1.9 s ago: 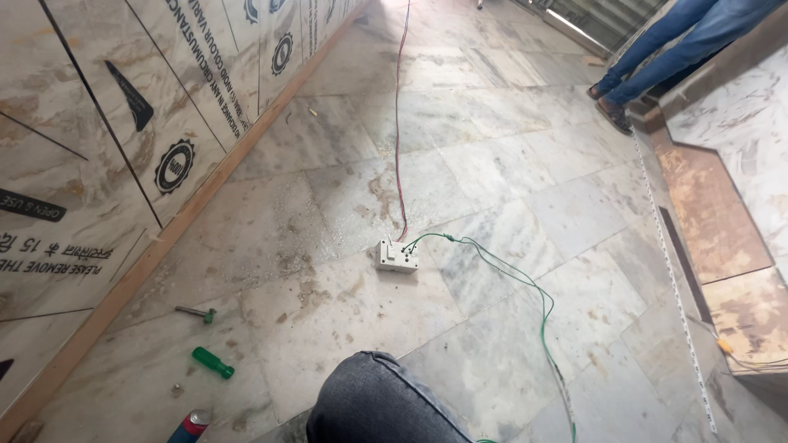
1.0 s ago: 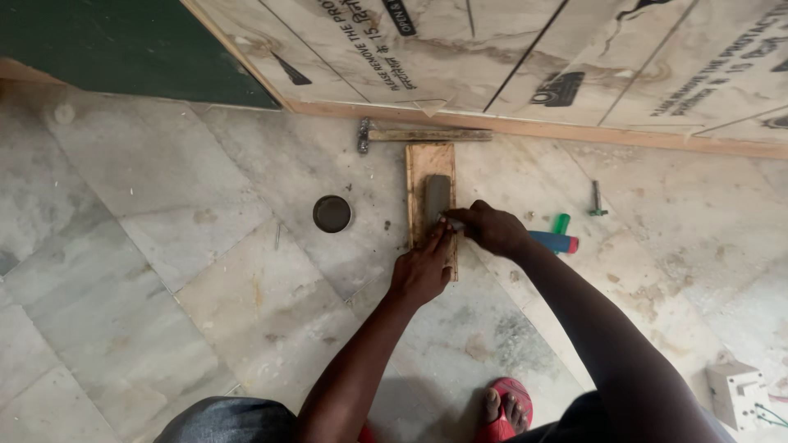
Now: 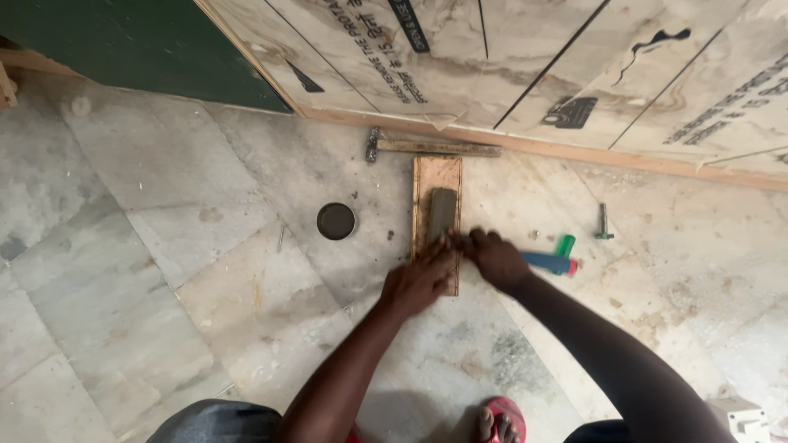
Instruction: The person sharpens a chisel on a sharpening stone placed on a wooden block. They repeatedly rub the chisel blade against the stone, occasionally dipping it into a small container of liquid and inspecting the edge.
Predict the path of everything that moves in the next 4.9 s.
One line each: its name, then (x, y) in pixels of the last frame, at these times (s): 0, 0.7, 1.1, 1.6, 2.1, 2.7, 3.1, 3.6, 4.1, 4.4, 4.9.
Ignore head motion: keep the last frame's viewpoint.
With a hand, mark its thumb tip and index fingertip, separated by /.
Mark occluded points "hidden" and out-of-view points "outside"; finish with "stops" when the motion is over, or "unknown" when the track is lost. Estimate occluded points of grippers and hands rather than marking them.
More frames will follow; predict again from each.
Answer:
chisel with blue and red handle: (511, 255) (510, 227) (511, 232) (507, 236) (490, 252) (511, 249) (512, 253) (513, 228) (512, 242) (465, 221) (392, 189)
small round container of liquid: (336, 221) (336, 221) (336, 221) (336, 221) (336, 221) (336, 221) (336, 221) (336, 221) (336, 221) (336, 221) (325, 205)
left hand: (452, 282)/(452, 240) (451, 255)/(452, 219) (452, 264)/(452, 227) (452, 263)/(449, 226) (437, 286)/(442, 252) (450, 261)/(451, 218) (447, 275)/(449, 231) (447, 246)/(446, 208) (447, 267)/(446, 217) (411, 336)/(407, 300) (297, 218)/(280, 189)
right hand: (470, 252)/(450, 233) (468, 227)/(452, 206) (473, 232)/(453, 213) (469, 237)/(449, 214) (479, 244)/(466, 226) (457, 229)/(450, 213) (462, 239)/(451, 223) (463, 216)/(453, 200) (458, 228)/(446, 211) (440, 271)/(425, 247) (357, 210)/(352, 196)

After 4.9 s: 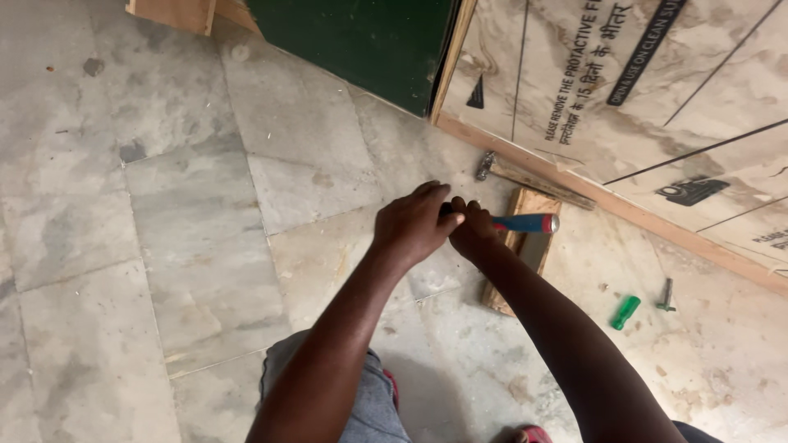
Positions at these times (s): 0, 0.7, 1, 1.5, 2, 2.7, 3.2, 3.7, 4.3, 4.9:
chisel with blue and red handle: (492, 221) (498, 232) (515, 263) (615, 332) (613, 337) (626, 347) (662, 354) (667, 362) (687, 365) (623, 333)
small round container of liquid: (443, 214) (437, 221) (445, 233) (458, 237) (503, 247) stops
left hand: (458, 218)/(443, 188) (442, 222)/(434, 214) (446, 224)/(444, 216) (455, 262)/(445, 250) (519, 252)/(516, 247) (580, 271)/(570, 267) (526, 278)/(535, 277) (524, 273)/(526, 273) (549, 266)/(549, 247) (609, 244)/(602, 260)
right hand: (454, 228)/(453, 215) (459, 232)/(451, 220) (478, 239)/(476, 237) (578, 300)/(565, 275) (582, 300)/(576, 282) (604, 313)/(604, 294) (634, 315)/(638, 296) (631, 316)/(630, 302) (660, 321)/(665, 307) (618, 321)/(624, 297)

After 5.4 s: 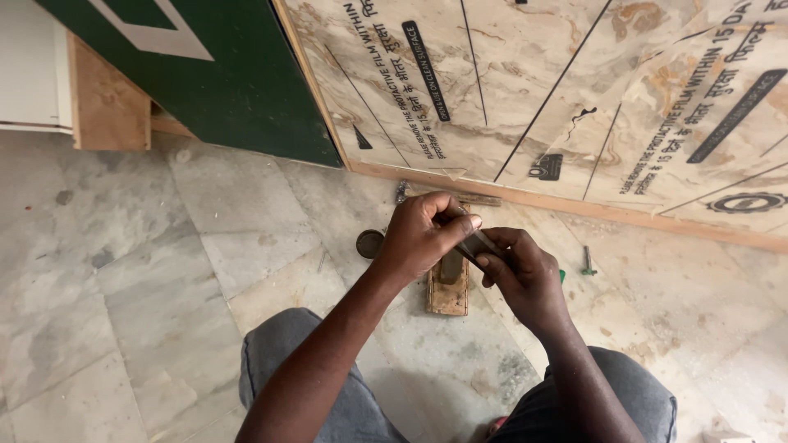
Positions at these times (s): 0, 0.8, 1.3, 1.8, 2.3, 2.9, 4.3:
chisel with blue and red handle: (499, 265) (534, 266) (528, 266) (531, 271) (520, 266) (495, 273) (524, 263)
left hand: (476, 221)/(465, 228) (483, 234)/(480, 237) (412, 227)/(429, 230) (365, 244)/(366, 249) (366, 235)/(367, 239) (461, 235)/(455, 224) (374, 220)/(379, 222)
right hand: (484, 260)/(488, 238) (516, 256)/(522, 234) (520, 250)/(526, 231) (520, 262)/(527, 245) (510, 260)/(514, 243) (473, 259)/(475, 242) (487, 237)/(487, 224)

